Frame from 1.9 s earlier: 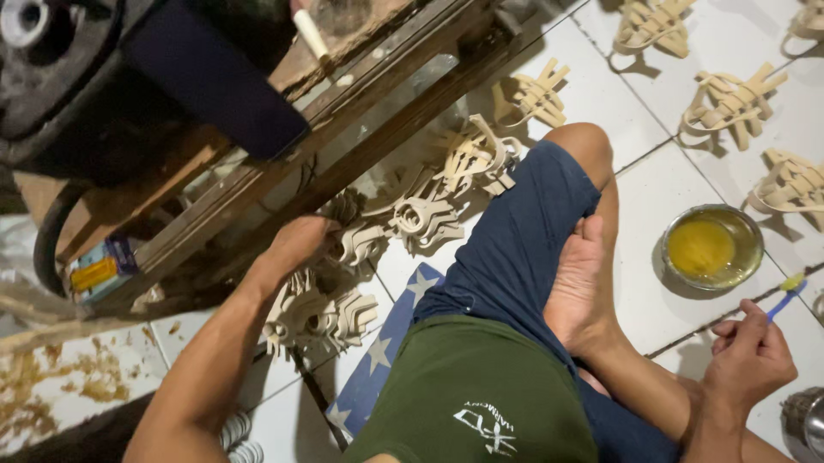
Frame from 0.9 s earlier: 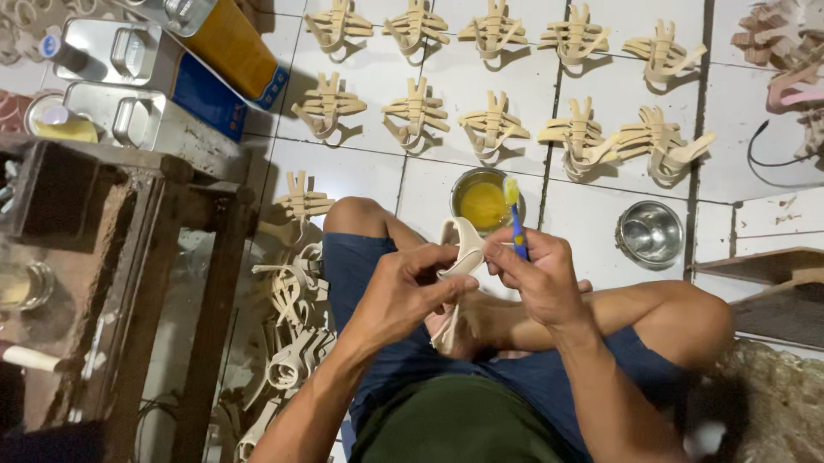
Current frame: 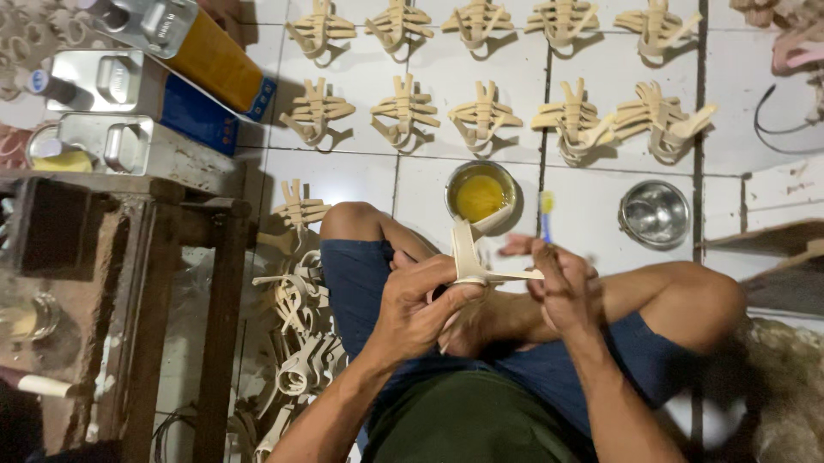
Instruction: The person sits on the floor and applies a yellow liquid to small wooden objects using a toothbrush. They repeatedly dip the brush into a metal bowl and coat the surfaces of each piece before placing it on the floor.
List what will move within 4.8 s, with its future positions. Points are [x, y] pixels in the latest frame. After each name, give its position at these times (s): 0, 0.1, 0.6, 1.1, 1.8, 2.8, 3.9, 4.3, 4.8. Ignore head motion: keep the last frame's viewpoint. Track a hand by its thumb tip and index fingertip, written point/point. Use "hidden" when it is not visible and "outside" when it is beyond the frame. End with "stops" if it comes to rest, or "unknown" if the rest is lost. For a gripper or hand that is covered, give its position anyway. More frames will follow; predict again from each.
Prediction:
blue and yellow toothbrush: [546, 229] [535, 243] [586, 247] [572, 248] [578, 214] [519, 262] [533, 230] [530, 227] [538, 225]
beige woven strap piece: [474, 268] [483, 267] [486, 268] [477, 278] [485, 277] [478, 312] [485, 272] stops
left hand: [474, 291]/[476, 274] [482, 293]/[486, 277] [465, 275]/[467, 240] [466, 268]/[466, 252] [453, 290]/[468, 283] [474, 316]/[474, 322] [468, 272]/[484, 282] [478, 282]/[486, 279] [469, 280]/[478, 284]
right hand: [537, 246]/[514, 245] [528, 268]/[500, 261] [529, 264]/[535, 252] [520, 271]/[525, 265] [581, 236]/[522, 241] [491, 290]/[495, 277] [511, 251]/[509, 258] [505, 249]/[506, 255] [509, 245]/[509, 249]

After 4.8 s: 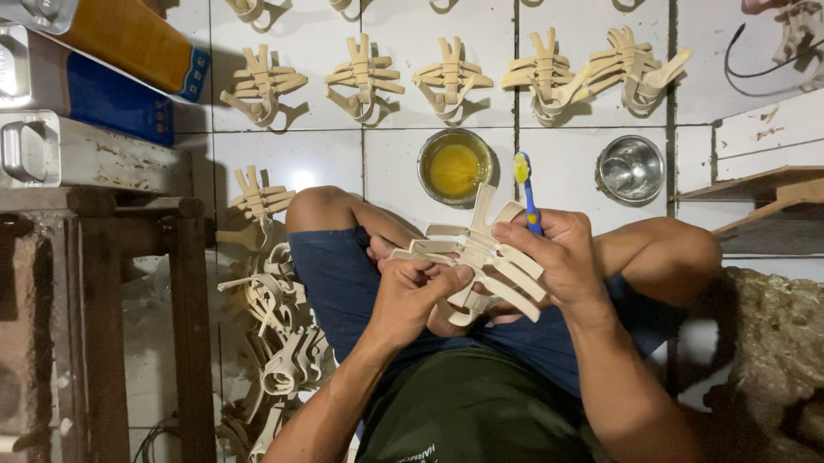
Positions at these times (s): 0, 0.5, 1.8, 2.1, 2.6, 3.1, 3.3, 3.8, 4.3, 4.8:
blue and yellow toothbrush: [530, 205] [538, 204] [579, 164] [573, 195] [516, 216] [522, 241] [520, 220] [514, 228] [528, 220] [523, 214]
beige woven strap piece: [475, 258] [450, 258] [379, 241] [450, 293] [485, 310] [447, 300] stops
left hand: [460, 272]/[469, 274] [410, 262]/[452, 264] [349, 212]/[363, 202] [444, 236]/[457, 222] [470, 258]/[477, 250] [431, 227]/[439, 227] [427, 234]/[442, 231] [434, 238]/[449, 218] [441, 241]/[458, 221] [436, 240]/[450, 223]
right hand: [500, 229]/[500, 233] [496, 236]/[496, 225] [582, 164]/[582, 154] [548, 213]/[530, 208] [476, 246]/[494, 241] [529, 255]/[517, 222] [538, 235]/[526, 209] [523, 238]/[514, 217] [540, 237]/[528, 220] [538, 227]/[530, 208]

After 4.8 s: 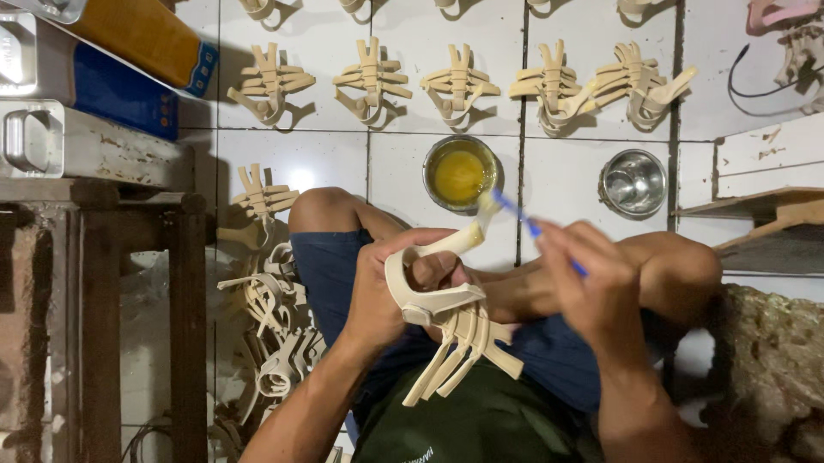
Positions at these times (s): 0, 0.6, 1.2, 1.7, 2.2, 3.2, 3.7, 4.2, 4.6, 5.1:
blue and yellow toothbrush: [533, 230] [475, 176] [542, 238] [551, 254] [532, 250] [549, 266] [544, 265] [596, 235] [524, 236] [554, 257]
beige woven strap piece: [456, 316] [377, 256] [477, 317] [462, 318] [462, 335] [458, 304] [453, 298] [481, 279] [469, 308] [448, 308]
left hand: [446, 254]/[460, 236] [376, 262]/[387, 241] [476, 330]/[500, 304] [456, 327]/[486, 292] [455, 351]/[493, 314] [459, 338]/[482, 279] [463, 336]/[479, 270] [458, 301]/[471, 252] [475, 311]/[480, 279] [463, 304]/[477, 258]
right hand: [548, 244]/[540, 224] [490, 187]/[488, 182] [510, 276]/[509, 269] [568, 271]/[550, 244] [555, 264]/[540, 243] [570, 278]/[565, 256] [559, 277]/[556, 253] [550, 253]/[551, 245] [524, 268]/[513, 233] [564, 259]/[549, 238]

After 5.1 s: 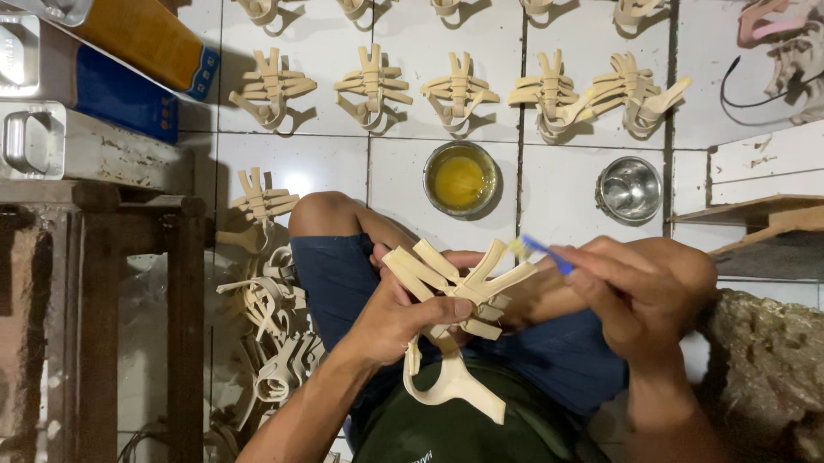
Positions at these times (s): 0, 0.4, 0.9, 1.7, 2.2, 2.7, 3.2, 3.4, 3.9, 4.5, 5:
blue and yellow toothbrush: [559, 261] [578, 229] [545, 256] [553, 246] [565, 249] [547, 252] [558, 213] [578, 235] [563, 219] [478, 181] [531, 231]
beige woven strap piece: [453, 313] [439, 291] [446, 304] [426, 267] [423, 257] [422, 253] [418, 248] [414, 253] [409, 256] [306, 243] [394, 225]
left hand: [469, 308]/[482, 263] [449, 292]/[465, 251] [451, 295]/[477, 248] [428, 263]/[434, 233] [427, 252]/[437, 236] [440, 244]/[449, 216] [429, 241]/[452, 235] [422, 246]/[448, 240] [409, 253]/[431, 226] [365, 230]/[355, 199] [460, 214]/[438, 179]
right hand: [568, 263]/[554, 242] [602, 239]/[594, 218] [559, 264]/[547, 239] [562, 257]/[559, 233] [579, 272]/[571, 251] [561, 269]/[556, 244] [572, 234]/[563, 211] [599, 254]/[583, 235] [574, 239]/[569, 215] [493, 194]/[489, 182] [542, 249]/[539, 228]

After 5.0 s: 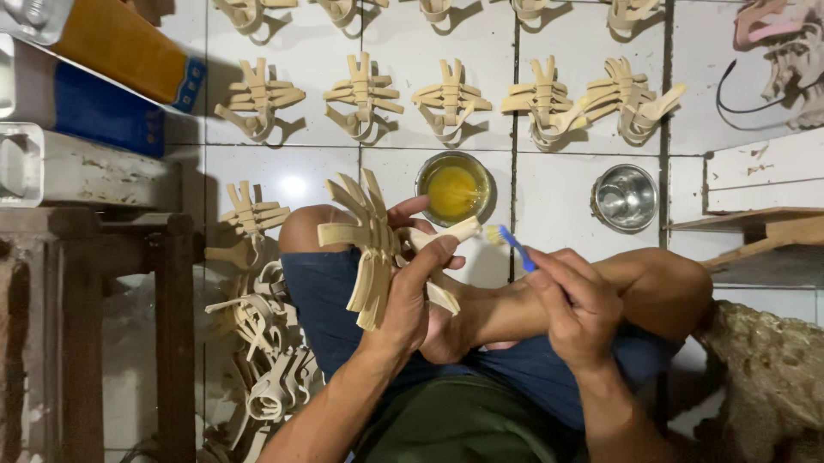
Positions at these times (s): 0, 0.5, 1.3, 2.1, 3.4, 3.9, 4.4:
blue and yellow toothbrush: [523, 255] [529, 254] [613, 265] [476, 138] [505, 216] [513, 211] [466, 254]
beige woven strap piece: [382, 248] [384, 246] [410, 228] [461, 88] [447, 95] stops
beige woven strap piece: hidden hidden hidden hidden hidden outside [257, 423]
left hand: [449, 242]/[426, 203] [448, 252]/[428, 210] [444, 230]/[443, 209] [468, 286]/[463, 273] [219, 377]/[214, 364] outside [225, 448]/[223, 439]
right hand: [535, 274]/[531, 252] [540, 274]/[534, 251] [580, 258]/[581, 247] [464, 140]/[467, 124] [480, 214]/[478, 220] [485, 220]/[482, 220] [440, 257]/[430, 248]

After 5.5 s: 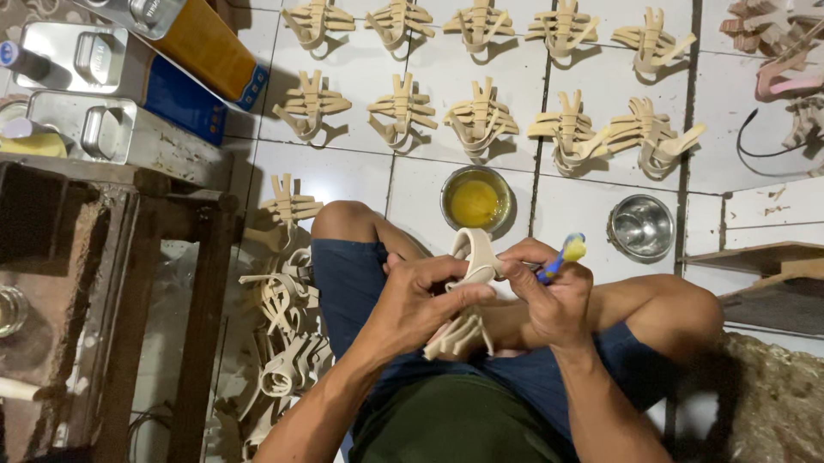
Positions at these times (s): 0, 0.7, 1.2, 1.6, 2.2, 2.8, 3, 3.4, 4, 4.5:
blue and yellow toothbrush: [555, 264] [614, 266] [589, 260] [579, 266] [533, 282] [568, 246] [552, 244] [535, 270] [574, 263] [579, 272]
beige woven strap piece: [469, 291] [507, 280] [492, 272] [471, 339] [469, 338] [462, 325] [455, 324] [499, 317] [491, 305] [488, 304]
left hand: [484, 292]/[485, 280] [440, 279]/[442, 277] [473, 283]/[463, 244] [470, 286]/[483, 276] [476, 271]/[476, 282] [462, 267]/[469, 260] [460, 262]/[464, 261] [492, 373]/[512, 335] [458, 331]/[471, 316] [462, 338]/[471, 331]
right hand: [505, 264]/[499, 260] [550, 270]/[553, 263] [527, 268]/[527, 260] [542, 275]/[528, 265] [506, 303]/[507, 259] [572, 268]/[572, 243] [566, 269]/[559, 249] [537, 290]/[497, 291] [574, 272]/[535, 261] [545, 284]/[543, 270]

